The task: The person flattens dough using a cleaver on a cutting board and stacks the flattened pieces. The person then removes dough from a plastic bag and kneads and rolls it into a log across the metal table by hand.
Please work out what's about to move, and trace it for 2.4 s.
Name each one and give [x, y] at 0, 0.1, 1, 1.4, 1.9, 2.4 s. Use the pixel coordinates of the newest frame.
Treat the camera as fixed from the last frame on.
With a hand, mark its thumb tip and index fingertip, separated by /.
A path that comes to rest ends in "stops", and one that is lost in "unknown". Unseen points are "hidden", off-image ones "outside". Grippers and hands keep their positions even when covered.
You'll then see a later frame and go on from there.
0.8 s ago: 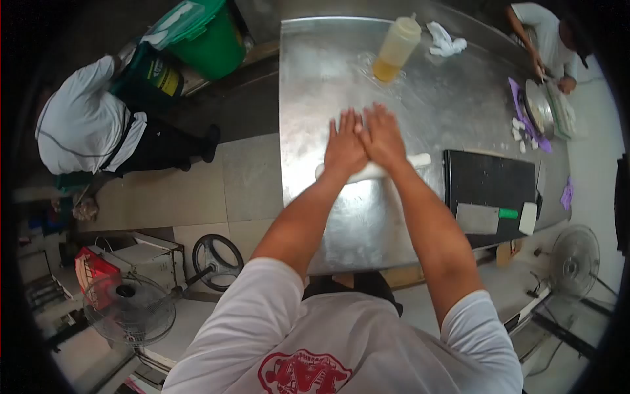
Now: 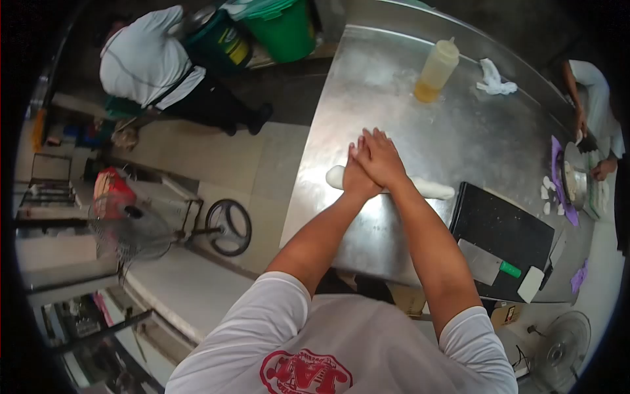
white dough log: [390, 184] [388, 198] [374, 202] [388, 191] [373, 226] [393, 193]
left hand: [389, 172]/[379, 140] [382, 201]/[374, 171] [364, 213]/[366, 184] [365, 177]/[368, 149] [329, 228]/[329, 199] [348, 183]/[346, 156]
right hand: [362, 153]/[371, 133] [354, 188]/[362, 164] [344, 195]/[358, 175] [369, 174]/[385, 155] [365, 244]/[385, 224] [359, 186]/[368, 163]

